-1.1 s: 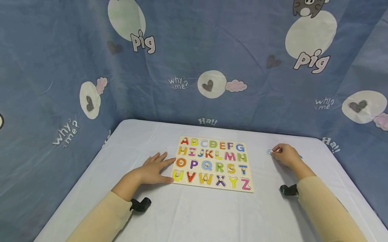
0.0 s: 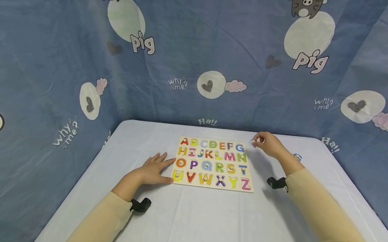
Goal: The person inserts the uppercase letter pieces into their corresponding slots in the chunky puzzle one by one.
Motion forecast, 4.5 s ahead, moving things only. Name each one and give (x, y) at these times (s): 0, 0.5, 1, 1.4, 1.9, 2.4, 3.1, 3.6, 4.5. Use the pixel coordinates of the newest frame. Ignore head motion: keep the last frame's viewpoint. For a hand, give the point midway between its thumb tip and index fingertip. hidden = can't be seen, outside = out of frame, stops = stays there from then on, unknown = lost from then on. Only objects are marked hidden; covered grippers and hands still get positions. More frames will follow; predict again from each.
light blue letter C piece: (252, 143) (225, 136) (206, 143) stops
right hand: (247, 142) (219, 136) (201, 141) (199, 142) (197, 143) (207, 140) (253, 147) (271, 152) (271, 155)

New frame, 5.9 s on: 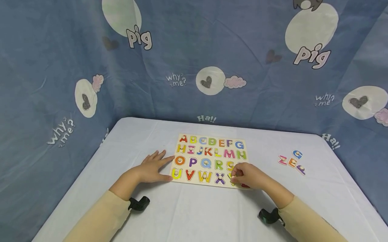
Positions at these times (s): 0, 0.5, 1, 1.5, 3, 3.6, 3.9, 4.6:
pink letter Z piece: (283, 160) (283, 160) (283, 160) (284, 160) (260, 172) (245, 181) stops
right hand: (226, 179) (228, 177) (255, 164) (276, 160) (252, 173) (237, 182) (238, 182) (267, 161)

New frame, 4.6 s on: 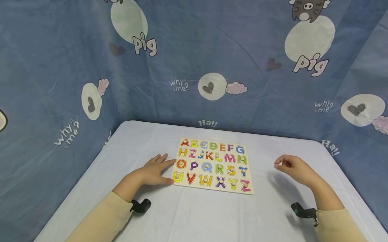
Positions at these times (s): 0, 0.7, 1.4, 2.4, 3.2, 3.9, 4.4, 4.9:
orange letter E piece: (293, 168) (292, 168) (288, 163) (242, 144) (222, 147) stops
right hand: (268, 165) (286, 167) (280, 162) (234, 143) (215, 147) (226, 141) (267, 144) (291, 157)

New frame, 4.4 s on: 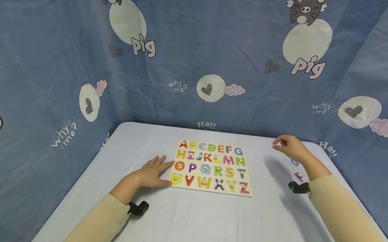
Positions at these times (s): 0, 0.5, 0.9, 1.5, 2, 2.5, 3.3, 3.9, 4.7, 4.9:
blue letter G piece: (295, 163) (295, 161) (295, 161) (276, 148) (244, 149) (238, 150) stops
right hand: (266, 146) (290, 159) (290, 161) (269, 149) (238, 149) (231, 150) (262, 156) (287, 172) (292, 176) (292, 176)

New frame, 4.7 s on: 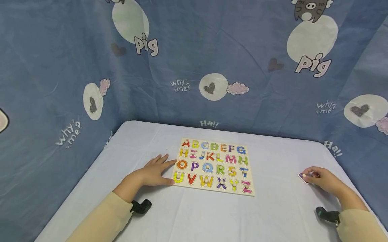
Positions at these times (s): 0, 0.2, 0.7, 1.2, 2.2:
purple letter P piece: (304, 177) (304, 177) (273, 159) (221, 156) (193, 166)
right hand: (296, 176) (295, 176) (266, 159) (215, 155) (189, 165)

